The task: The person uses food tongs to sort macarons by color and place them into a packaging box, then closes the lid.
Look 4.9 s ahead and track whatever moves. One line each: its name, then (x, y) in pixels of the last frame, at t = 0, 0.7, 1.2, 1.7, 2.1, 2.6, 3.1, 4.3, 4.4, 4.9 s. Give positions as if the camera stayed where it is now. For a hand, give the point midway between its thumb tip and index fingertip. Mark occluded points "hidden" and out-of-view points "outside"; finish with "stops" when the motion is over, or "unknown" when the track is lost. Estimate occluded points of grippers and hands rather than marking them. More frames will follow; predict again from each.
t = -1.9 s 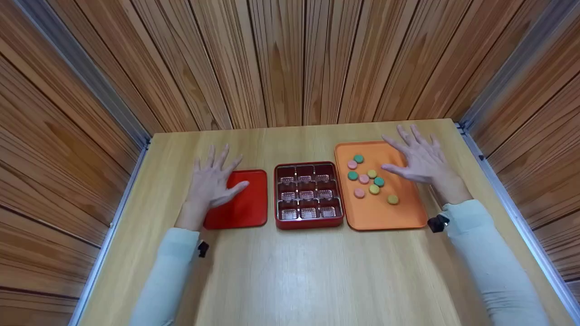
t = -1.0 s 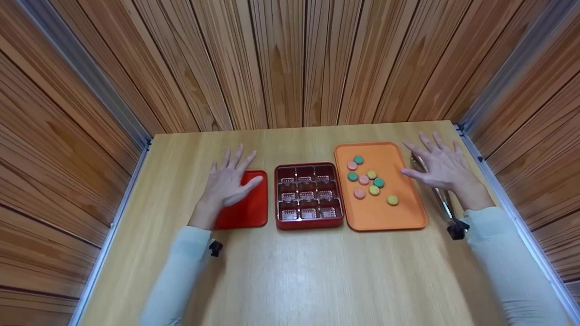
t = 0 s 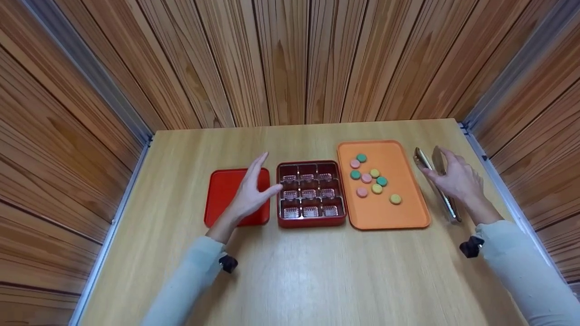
metal food tongs: (438, 185) (438, 185) (437, 180) (438, 180) (437, 180) (440, 174) (448, 164) (411, 152) (406, 151) (392, 153)
left hand: (279, 168) (288, 186) (291, 193) (290, 195) stops
right hand: (434, 159) (437, 166) (441, 176) (444, 183) (446, 182) (450, 176) (458, 171) (419, 155) (415, 154) (402, 156)

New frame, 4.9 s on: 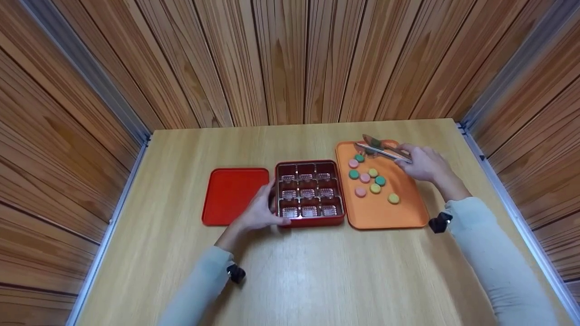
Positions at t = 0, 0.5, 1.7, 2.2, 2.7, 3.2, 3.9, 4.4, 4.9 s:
metal food tongs: (391, 153) (384, 157) (388, 153) (377, 148) (355, 150) (333, 155) (314, 164) (312, 167) (311, 168)
right hand: (400, 156) (395, 161) (396, 159) (386, 154) (365, 154) (344, 160) (325, 168) (322, 170) (321, 171)

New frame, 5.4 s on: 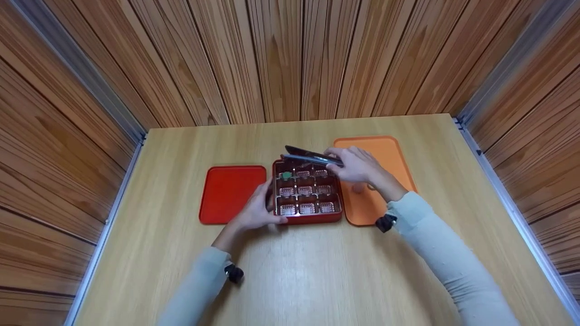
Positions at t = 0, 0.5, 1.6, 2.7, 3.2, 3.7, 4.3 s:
metal food tongs: (319, 158) (351, 153) (381, 162) (377, 167) (382, 159) (375, 166) (375, 167)
right hand: (329, 162) (361, 158) (391, 167) (387, 171) (392, 165) (384, 169) (385, 171)

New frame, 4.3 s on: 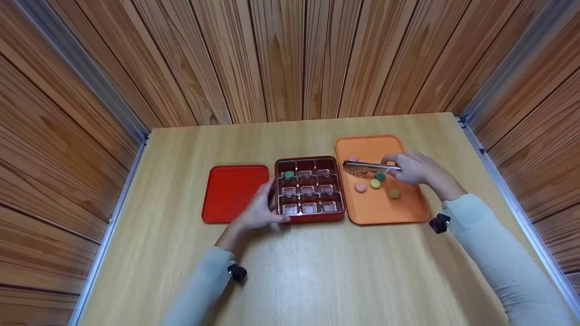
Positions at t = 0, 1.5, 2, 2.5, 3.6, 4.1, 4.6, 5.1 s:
metal food tongs: (378, 166) (356, 150) (338, 156) (330, 161) (330, 162) (340, 158) (361, 153) (376, 155)
right hand: (388, 171) (368, 156) (351, 161) (341, 164) (342, 165) (351, 161) (371, 158) (384, 159)

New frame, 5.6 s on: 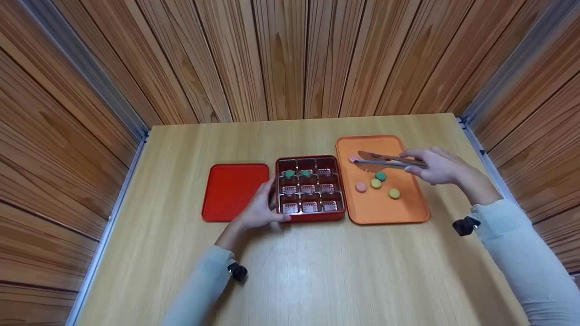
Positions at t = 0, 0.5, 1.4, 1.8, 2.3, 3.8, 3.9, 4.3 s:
metal food tongs: (397, 161) (410, 166) (408, 172) (408, 171) (411, 167) (359, 150) (355, 151) (353, 156)
green macaron: (381, 176) (381, 176) (381, 176) (379, 175) (381, 168) (328, 150) (324, 151) (323, 158)
right hand: (405, 166) (418, 171) (418, 176) (418, 177) (419, 173) (370, 153) (367, 154) (360, 161)

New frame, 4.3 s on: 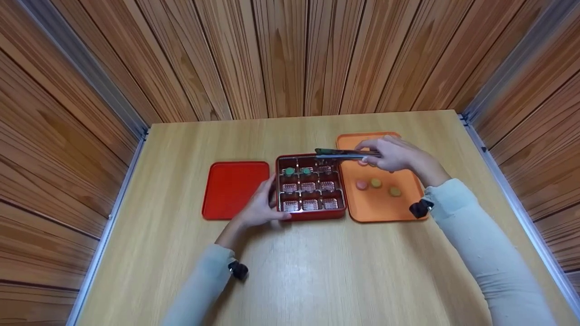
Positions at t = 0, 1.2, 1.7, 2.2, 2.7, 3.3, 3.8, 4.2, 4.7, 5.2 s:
metal food tongs: (353, 154) (358, 150) (370, 143) (376, 143) (376, 150) (375, 153) (376, 153) (377, 152) (379, 145) (367, 146)
green macaron: (324, 156) (325, 169) stops
pink macaron: (354, 156) (354, 156) (354, 156) (354, 156) (354, 156) (354, 156) (352, 154) (351, 151) (351, 144) (339, 145)
right hand: (361, 159) (365, 155) (378, 147) (384, 146) (385, 154) (384, 157) (384, 159) (385, 158) (386, 151) (377, 151)

